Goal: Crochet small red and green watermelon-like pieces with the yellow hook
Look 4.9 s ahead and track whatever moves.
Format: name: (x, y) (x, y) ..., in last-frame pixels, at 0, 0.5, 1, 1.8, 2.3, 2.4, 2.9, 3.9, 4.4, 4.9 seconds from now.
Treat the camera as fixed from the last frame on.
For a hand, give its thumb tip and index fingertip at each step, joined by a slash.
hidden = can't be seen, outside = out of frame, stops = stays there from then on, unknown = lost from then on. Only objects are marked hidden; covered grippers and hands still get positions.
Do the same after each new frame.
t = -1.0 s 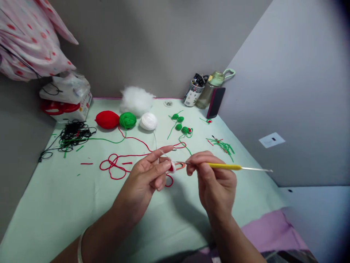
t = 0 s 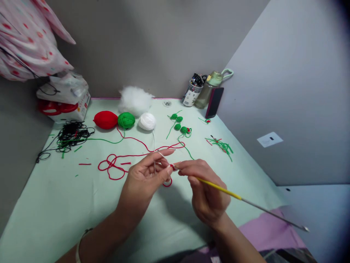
yellow crochet hook: (221, 189) (224, 170) (210, 166) (207, 163) (216, 161) (220, 171) (202, 205) (210, 158) (208, 170) (202, 166)
right hand: (190, 176)/(177, 175) (197, 166)/(188, 165) (190, 163)/(182, 165) (187, 161)/(181, 162) (198, 161)/(188, 164) (195, 166)/(185, 168) (178, 175)/(172, 173) (200, 159)/(192, 166) (185, 167)/(178, 167) (182, 165)/(176, 164)

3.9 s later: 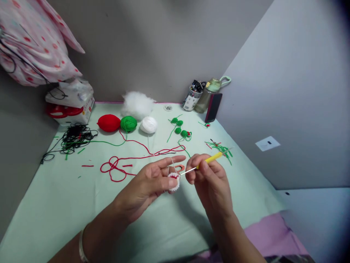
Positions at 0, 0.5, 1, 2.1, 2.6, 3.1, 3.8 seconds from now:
yellow crochet hook: (209, 160) (208, 171) (202, 168) (197, 163) (234, 170) (240, 189) (221, 184)
white yarn strand: (161, 158) (162, 158) (160, 159) (161, 160) (185, 193) (132, 197) (132, 197)
red yarn strand: (116, 167) (116, 167) (116, 167) (116, 167) (116, 167) (116, 167) (124, 157)
right hand: (200, 160)/(193, 167) (186, 169)/(180, 168) (183, 166)/(177, 165) (183, 164)/(177, 164) (251, 188)/(232, 194) (248, 217)/(233, 218) (225, 206)/(222, 224)

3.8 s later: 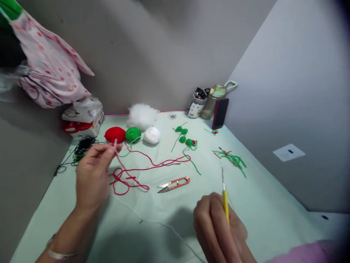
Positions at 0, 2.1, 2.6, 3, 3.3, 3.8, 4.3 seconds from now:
yellow crochet hook: (226, 207) (196, 209) (176, 182) (191, 183) (197, 186) (185, 186) (189, 178)
small red and white crochet piece: hidden hidden (169, 207) (192, 211) (204, 216) (188, 213) (197, 206)
green yarn strand: (125, 155) (86, 146) (161, 172) (148, 158) (167, 170) (176, 175) (175, 175)
left hand: (116, 147)/(115, 150) (91, 138)/(85, 133) (165, 170)/(163, 169) (114, 133)/(113, 127) (93, 122)/(90, 110) (178, 170)/(188, 156) (184, 170)/(185, 176)
right hand: (229, 240)/(230, 261) (193, 231)/(188, 240) (163, 188)/(157, 186) (184, 190)/(180, 199) (193, 193)/(188, 204) (178, 192)/(171, 200) (187, 186)/(181, 190)

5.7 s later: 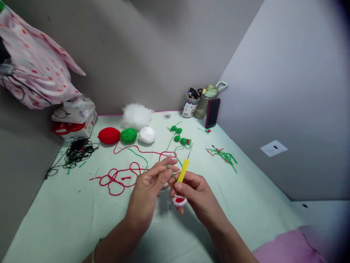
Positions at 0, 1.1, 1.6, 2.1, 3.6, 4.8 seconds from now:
yellow crochet hook: (183, 174) (218, 198) (220, 177) (222, 188) (204, 177) (210, 174)
small red and white crochet piece: (179, 200) (184, 185) (175, 184) (172, 179) (186, 184) (180, 181)
left hand: (171, 166)/(176, 170) (184, 178)/(182, 160) (180, 172)/(178, 160) (179, 171)/(178, 161) (186, 179)/(182, 163) (180, 176)/(177, 164)
right hand: (175, 182)/(170, 182) (189, 182)/(187, 176) (203, 173)/(196, 174) (195, 178)/(187, 175) (188, 178)/(186, 175) (191, 173)/(190, 174)

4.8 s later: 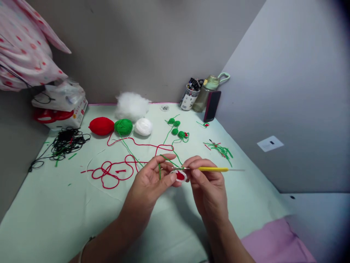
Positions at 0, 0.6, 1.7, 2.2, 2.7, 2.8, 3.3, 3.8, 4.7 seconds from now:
yellow crochet hook: (212, 169) (215, 168) (208, 224) (209, 226) (212, 215) (213, 214) (209, 207) (216, 192) (207, 184)
small red and white crochet piece: (179, 176) (175, 178) (175, 178) (175, 175) (175, 171) (175, 170) (171, 171) (183, 176) (179, 174)
green yarn strand: (165, 159) (165, 162) (165, 163) (159, 164) (157, 161) (159, 163) (157, 163) (166, 158) (162, 158)
left hand: (179, 170)/(176, 157) (176, 171)/(176, 163) (175, 168)/(174, 162) (161, 164)/(163, 163) (161, 165)/(164, 157) (168, 173)/(167, 155) (166, 173)/(168, 154) (172, 170)/(173, 152) (168, 170)/(168, 153)
right hand: (192, 168)/(191, 168) (199, 169)/(192, 173) (184, 191)/(173, 182) (184, 193)/(172, 188) (184, 187)/(173, 184) (186, 187)/(175, 182) (182, 183)/(172, 178) (190, 177)/(183, 171) (186, 173)/(178, 170)

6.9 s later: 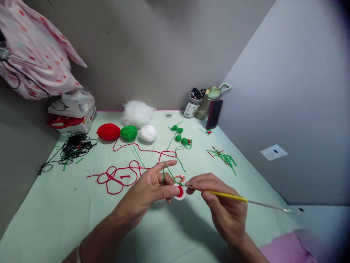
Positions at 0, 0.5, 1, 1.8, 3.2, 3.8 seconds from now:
yellow crochet hook: (226, 196) (217, 175) (198, 220) (216, 182) (224, 183) (221, 182)
small red and white crochet piece: (179, 192) (178, 188) (178, 185) (181, 193) (175, 187) (173, 188)
left hand: (184, 188)/(176, 163) (182, 183)/(175, 161) (184, 181)/(172, 154) (189, 189)/(181, 163) (181, 175)/(179, 183) (180, 176)/(176, 184)
right hand: (202, 191)/(191, 189) (207, 173)/(199, 179) (182, 191)/(176, 184) (200, 182)/(191, 180) (206, 179)/(198, 178) (203, 180)/(197, 179)

